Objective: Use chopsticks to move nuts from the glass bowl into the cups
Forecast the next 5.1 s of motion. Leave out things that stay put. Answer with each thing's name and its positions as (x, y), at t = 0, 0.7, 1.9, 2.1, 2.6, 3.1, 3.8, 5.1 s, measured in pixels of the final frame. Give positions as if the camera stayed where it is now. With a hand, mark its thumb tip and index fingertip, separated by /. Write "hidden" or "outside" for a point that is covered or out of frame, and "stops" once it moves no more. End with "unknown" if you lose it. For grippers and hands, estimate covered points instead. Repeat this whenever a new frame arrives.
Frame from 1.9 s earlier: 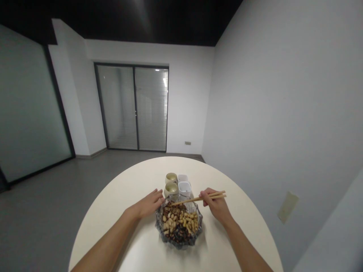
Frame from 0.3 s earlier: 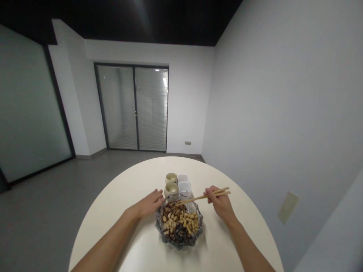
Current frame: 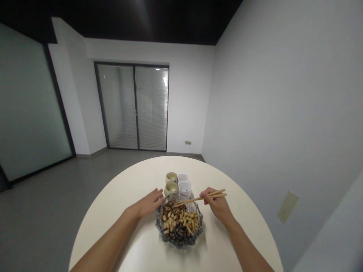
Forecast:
pair of wooden chopsticks: (200, 199) (198, 198) (198, 198) (197, 200) (198, 198) (198, 198) (200, 196) (210, 190)
small dark brown nut: hidden hidden hidden hidden hidden hidden (172, 201) (181, 187)
right hand: (201, 191)/(202, 200) (197, 194)/(199, 197) (196, 194)/(195, 197) (194, 197)/(193, 199) (196, 194)/(195, 196) (196, 193)/(196, 196) (199, 190)/(200, 196) (209, 184)/(208, 190)

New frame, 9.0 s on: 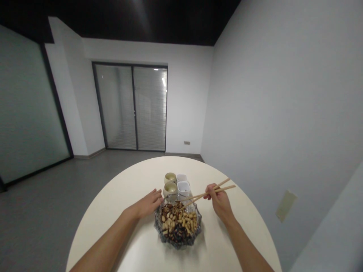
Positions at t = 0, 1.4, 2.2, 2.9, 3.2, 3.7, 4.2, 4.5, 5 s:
pair of wooden chopsticks: (208, 193) (206, 192) (207, 190) (210, 187) (213, 185) (210, 183) (208, 184) (208, 184) (211, 186)
small pale nut: hidden hidden (181, 195) (182, 188) (185, 182) (184, 178) hidden hidden hidden
right hand: (209, 185)/(206, 193) (210, 183)/(207, 190) (211, 182)/(208, 188) (215, 181)/(211, 185) (216, 180)/(213, 184) (211, 179)/(208, 182) (209, 180)/(207, 182) (209, 180)/(207, 182) (214, 181)/(210, 185)

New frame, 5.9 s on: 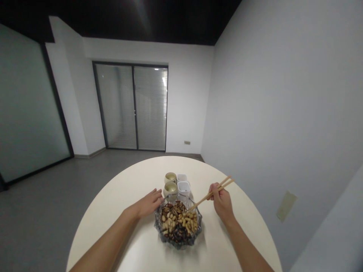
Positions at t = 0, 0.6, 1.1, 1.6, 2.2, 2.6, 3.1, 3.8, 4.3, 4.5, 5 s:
pair of wooden chopsticks: (208, 196) (208, 195) (202, 193) (200, 193) (200, 195) (200, 195) (199, 194) (198, 194) (198, 194) (200, 193) (203, 192)
right hand: (213, 184)/(209, 193) (211, 184)/(208, 193) (204, 187)/(201, 194) (202, 186)/(202, 191) (203, 187)/(204, 195) (201, 188)/(205, 194) (201, 187)/(203, 192) (201, 186)/(202, 194) (201, 187)/(201, 195) (204, 186)/(203, 194) (208, 183)/(207, 191)

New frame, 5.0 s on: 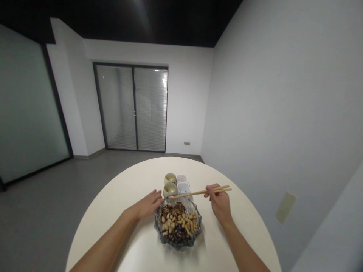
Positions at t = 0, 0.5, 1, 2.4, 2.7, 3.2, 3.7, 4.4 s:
pair of wooden chopsticks: (202, 193) (205, 189) (210, 185) (209, 185) (210, 184) (199, 195) (197, 197) (199, 194)
small pale nut: (173, 197) (174, 190) (181, 182) (184, 181) hidden hidden hidden hidden
right hand: (207, 184)/(206, 192) (214, 181)/(211, 187) (218, 180)/(215, 186) (215, 181)/(212, 186) (217, 180)/(214, 185) (204, 187)/(203, 193) (200, 190)/(200, 195) (203, 187)/(203, 193)

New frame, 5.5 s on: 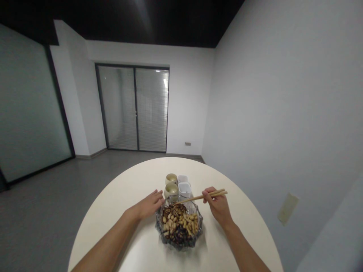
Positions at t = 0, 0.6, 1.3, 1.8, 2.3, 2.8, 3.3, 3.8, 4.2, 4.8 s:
pair of wooden chopsticks: (200, 197) (201, 195) (205, 192) (211, 188) (211, 189) (212, 189) (211, 189) (212, 189) (212, 188) (205, 195)
small dark brown nut: hidden (173, 201) (175, 195) (182, 187) (184, 188) (185, 188) (184, 189) (185, 188) hidden hidden
right hand: (203, 190)/(203, 197) (206, 188)/(206, 195) (212, 184)/(210, 191) (219, 182)/(215, 187) (218, 182)/(215, 189) (217, 182)/(215, 190) (217, 182)/(214, 191) (218, 182)/(215, 190) (218, 182)/(216, 189) (209, 187)/(208, 194)

